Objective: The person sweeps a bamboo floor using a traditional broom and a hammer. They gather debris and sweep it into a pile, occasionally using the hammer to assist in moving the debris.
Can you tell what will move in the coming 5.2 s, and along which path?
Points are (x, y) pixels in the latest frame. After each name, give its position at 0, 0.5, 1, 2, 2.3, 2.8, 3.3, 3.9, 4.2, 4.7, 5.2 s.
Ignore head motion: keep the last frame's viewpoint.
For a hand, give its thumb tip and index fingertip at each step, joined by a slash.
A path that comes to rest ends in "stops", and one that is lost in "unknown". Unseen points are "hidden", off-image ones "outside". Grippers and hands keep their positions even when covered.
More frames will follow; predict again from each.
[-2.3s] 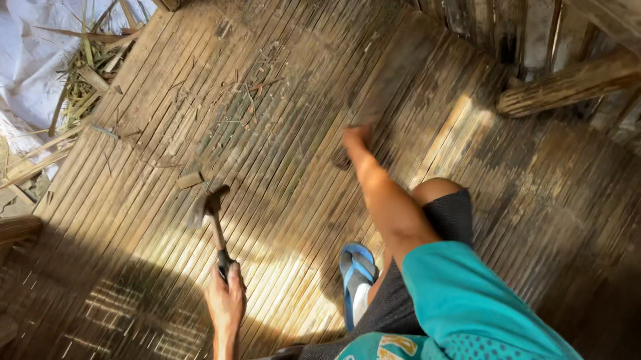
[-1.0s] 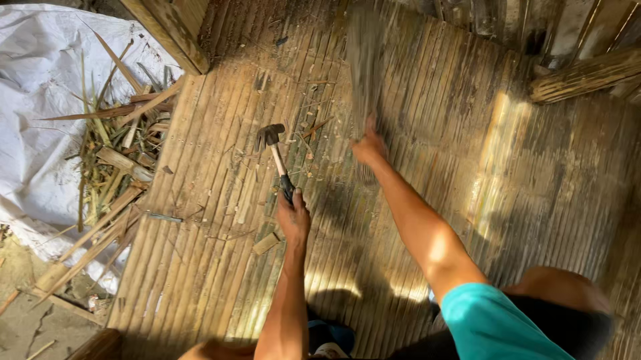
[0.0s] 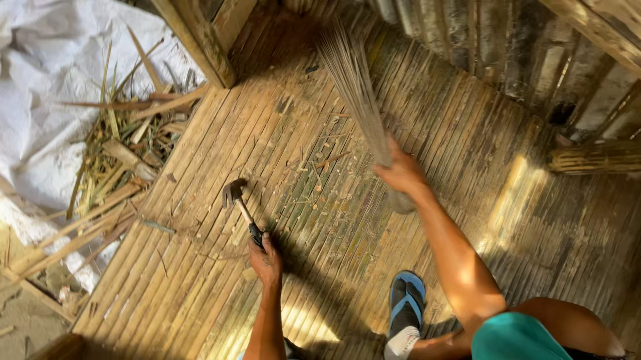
claw hammer: (245, 212) (245, 217) (243, 219) (249, 218) (248, 217) (252, 215) (251, 212) (251, 212) (252, 212) (253, 212) (231, 219)
stick broom: (365, 112) (396, 65) (371, 81) (367, 89) (348, 98) (349, 89) (332, 77) (335, 50) (356, 67) (390, 82) (306, 158)
left hand: (264, 225)/(262, 232) (263, 231)/(262, 236) (263, 234)/(262, 238) (266, 230)/(266, 235) (268, 230)/(268, 236) (270, 230)/(270, 237) (270, 228)/(272, 233) (270, 229)/(272, 232) (270, 227)/(271, 232) (270, 226)/(271, 232) (246, 235)/(248, 239)
right hand: (370, 156)/(389, 115) (411, 127)/(420, 81) (408, 142)/(408, 97) (398, 140)/(398, 91) (375, 137)/(371, 88) (392, 136)/(378, 87) (409, 104)/(374, 61) (407, 72)/(382, 43) (425, 91)/(388, 52) (388, 143)/(407, 97) (294, 218)/(322, 176)

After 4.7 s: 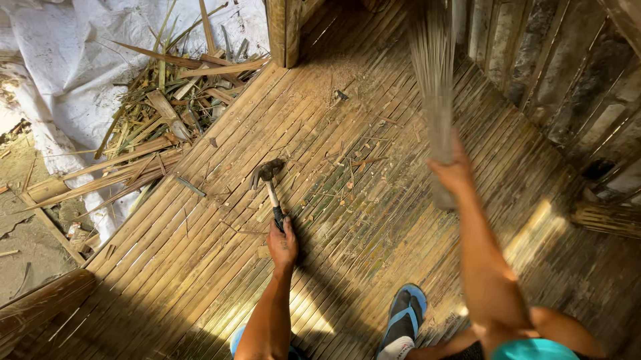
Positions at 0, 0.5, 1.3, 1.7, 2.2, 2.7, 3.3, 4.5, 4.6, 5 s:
claw hammer: (272, 194) (252, 196) (161, 237) (155, 232) (153, 232) (155, 211) (288, 147) (358, 160) (341, 160) (327, 145)
stick broom: (438, 100) (340, 154) (215, 145) (396, 208) (250, 164) (413, 213) (401, 244) (451, 247) (417, 212) (392, 232)
bamboo chips and splinters: (351, 165) (351, 165) (351, 165) (351, 165) (224, 180) (235, 159) stops
left hand: (286, 211)/(285, 217) (264, 214)/(263, 218) (180, 238)/(187, 244) (178, 237)/(181, 241) (178, 235)/(179, 241) (178, 222)/(176, 224) (283, 190)/(277, 182) (340, 191)/(334, 186) (322, 195)/(314, 194) (309, 184)/(299, 191)
right hand: (420, 158)/(450, 118) (313, 209)/(351, 175) (189, 201)/(233, 161) (335, 244)/(381, 240) (222, 220)/(271, 189) (355, 235)/(398, 232) (342, 265)/(373, 259) (391, 251)/(427, 258) (364, 237)/(399, 239) (344, 263)/(391, 262)

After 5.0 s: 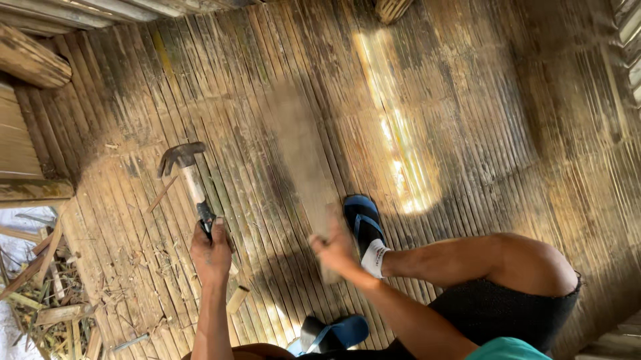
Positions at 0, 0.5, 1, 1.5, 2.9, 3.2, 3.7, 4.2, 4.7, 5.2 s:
claw hammer: (194, 185) (209, 179) (193, 196) (174, 235) (162, 262) (165, 253) (157, 275) (154, 293) (134, 322) (111, 348)
stick broom: (307, 175) (295, 175) (272, 135) (267, 79) (175, 92) (182, 110) (213, 123) (215, 142) (239, 180) (147, 258)
bamboo chips and splinters: (135, 280) (135, 280) (135, 280) (135, 280) (135, 280) (135, 280) (135, 280) (135, 280) (135, 280) (103, 337)
left hand: (220, 221)/(222, 232) (229, 214)/(230, 224) (220, 231)/(223, 240) (212, 264)/(222, 273) (213, 286)/(223, 291) (217, 278)/(227, 284) (211, 295)/(222, 300) (207, 311)/(219, 312) (196, 335)/(211, 333) (178, 353)/(187, 342)
right hand: (308, 230)/(330, 192) (314, 238)/(331, 200) (284, 191)/(297, 164) (263, 136)/(277, 96) (236, 101)/(189, 75) (246, 98)/(193, 80) (266, 146)/(234, 111) (262, 179)/(245, 137) (249, 231)/(255, 188) (201, 329)/(192, 283)

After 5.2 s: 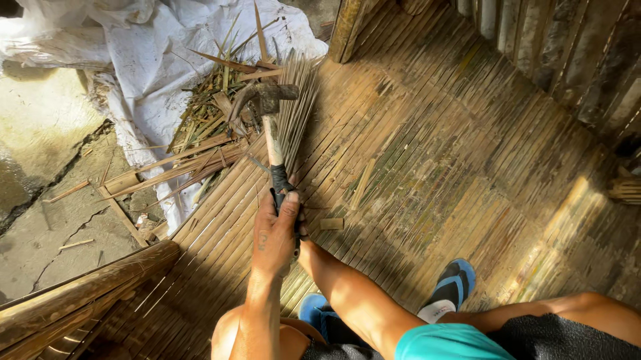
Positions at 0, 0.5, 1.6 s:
claw hammer: (273, 144) (278, 143) (294, 136)
stick broom: (293, 130) (365, 180) (397, 171)
bamboo chips and splinters: (255, 135) (283, 123) (283, 123)
left hand: (294, 195)/(296, 196) (293, 192)/(295, 202) (303, 184)/(303, 192)
right hand: (260, 205)/(289, 175) (320, 209)/(339, 208) (346, 201)/(394, 191)

